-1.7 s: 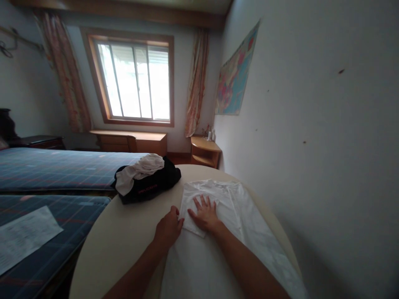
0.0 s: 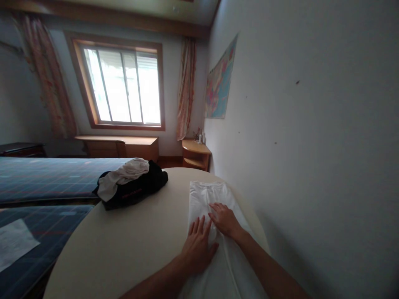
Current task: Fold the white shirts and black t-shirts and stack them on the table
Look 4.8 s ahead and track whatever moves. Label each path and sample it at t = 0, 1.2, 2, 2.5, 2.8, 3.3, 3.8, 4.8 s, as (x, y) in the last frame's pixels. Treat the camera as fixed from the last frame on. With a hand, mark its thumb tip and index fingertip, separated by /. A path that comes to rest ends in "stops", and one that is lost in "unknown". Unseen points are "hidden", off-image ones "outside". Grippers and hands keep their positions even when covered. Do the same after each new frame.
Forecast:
white shirt: (218, 241) (190, 221) (188, 229) (185, 238) (186, 243) (188, 240) (187, 239) (190, 240)
left hand: (216, 247)/(212, 221) (189, 208)/(187, 195) (170, 220)/(168, 215) (158, 233)/(159, 231) (168, 257)/(169, 239) (166, 283)/(175, 250) (162, 239)/(165, 236) (160, 223)/(165, 219)
right hand: (210, 213)/(209, 204) (191, 195)/(194, 190) (192, 211)/(197, 202) (202, 251)/(200, 236) (198, 248)/(198, 240) (191, 231)/(195, 232) (181, 227)/(185, 231) outside

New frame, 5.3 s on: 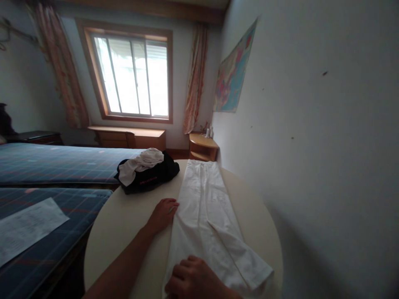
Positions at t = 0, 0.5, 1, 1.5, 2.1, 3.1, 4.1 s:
white shirt: (204, 224) (203, 224) (203, 220) (205, 219) (206, 220) (204, 215) (206, 216)
left hand: (175, 207)/(179, 205) (176, 209)/(180, 204) (192, 240)/(201, 242) (198, 248)/(210, 225) (204, 243)/(209, 243) (205, 249)/(212, 250) (197, 227)/(199, 210)
right hand: outside/(172, 289) (199, 215)/(200, 218) (199, 199)/(201, 201) (202, 199)/(200, 194) (201, 202)/(199, 200) (199, 192)/(199, 189) (209, 205)/(208, 195)

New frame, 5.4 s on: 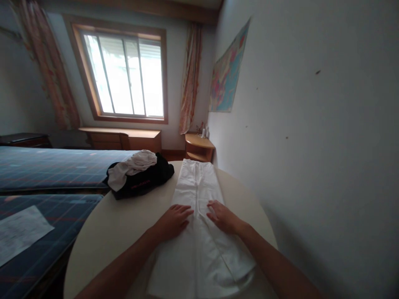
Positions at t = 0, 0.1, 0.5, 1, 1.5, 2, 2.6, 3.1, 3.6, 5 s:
left hand: (187, 221)/(195, 213) (195, 231)/(206, 222) (225, 258)/(227, 251) (229, 276)/(235, 274) (201, 280)/(211, 277) (197, 287)/(205, 287) (204, 277)/(213, 256) (192, 271)/(208, 262) (199, 275)/(202, 281) (199, 274)/(211, 256)
right hand: (207, 214)/(206, 206) (214, 219)/(210, 213) (231, 232)/(223, 230) (232, 237)/(223, 234) outside/(222, 268) outside/(235, 287) (212, 247)/(206, 229) (208, 247)/(206, 231) (207, 231)/(207, 227) (197, 211)/(198, 202)

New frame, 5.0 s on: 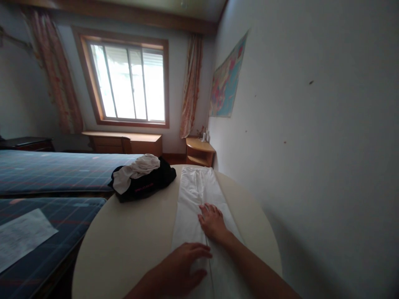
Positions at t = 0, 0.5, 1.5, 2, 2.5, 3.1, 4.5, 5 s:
white shirt: (201, 226) (202, 223) (203, 222) (203, 217) (201, 213) (201, 215) (202, 214) (203, 221)
left hand: (202, 274)/(214, 257) (199, 264)/(206, 237) (202, 268)/(206, 237) (201, 262)/(206, 239) (196, 255)/(204, 240) (198, 257)/(205, 240) (194, 245)/(200, 225) (194, 248)/(201, 231)
right hand: (199, 215)/(200, 206) (194, 199)/(195, 195) (186, 202)/(186, 190) (177, 192)/(179, 186) (183, 183)/(188, 178) (185, 183)/(191, 177) (196, 188)/(197, 183) (200, 221)/(201, 209)

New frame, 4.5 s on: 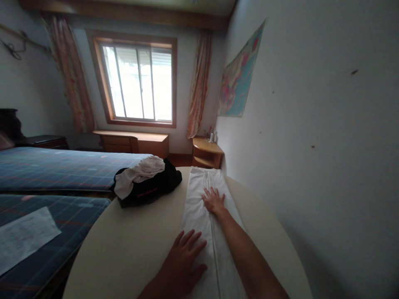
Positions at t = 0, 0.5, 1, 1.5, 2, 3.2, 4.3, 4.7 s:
white shirt: (209, 228) (211, 237) (216, 257) (217, 258) (214, 257) (215, 252) (211, 236) (211, 237)
left hand: (201, 269)/(208, 242) (201, 272)/(209, 251) outside/(223, 283) outside outside outside/(186, 285) (187, 222)/(185, 207) (187, 283)/(194, 280)
right hand: (203, 195)/(205, 189) (208, 237)/(208, 221) outside/(219, 270) outside outside (262, 297)/(255, 284) (234, 234)/(231, 216) (235, 291)/(223, 274)

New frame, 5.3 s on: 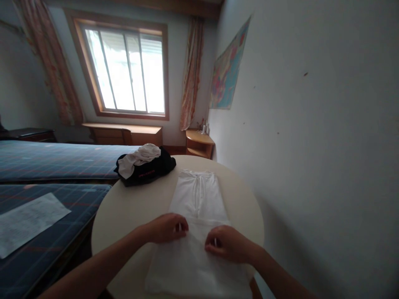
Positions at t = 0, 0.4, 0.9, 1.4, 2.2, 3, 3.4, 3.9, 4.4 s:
white shirt: (197, 233) (197, 232) (197, 234) (198, 233) (198, 227) (199, 213) (198, 226) (197, 233) (197, 229)
left hand: (183, 236)/(187, 235) (184, 215)/(184, 216) (188, 219)/(193, 219) (192, 221)/(199, 213) (182, 214)/(184, 210) (191, 192)/(191, 182) (188, 208)/(189, 196) (185, 206)/(187, 199) (181, 200)/(183, 200)
right hand: (209, 250)/(207, 252) (203, 227)/(202, 221) (209, 235)/(201, 232) (199, 221)/(196, 214) (196, 210)/(194, 210) (200, 183)/(200, 176) (200, 205)/(203, 188) (209, 206)/(209, 203) (213, 204)/(213, 205)

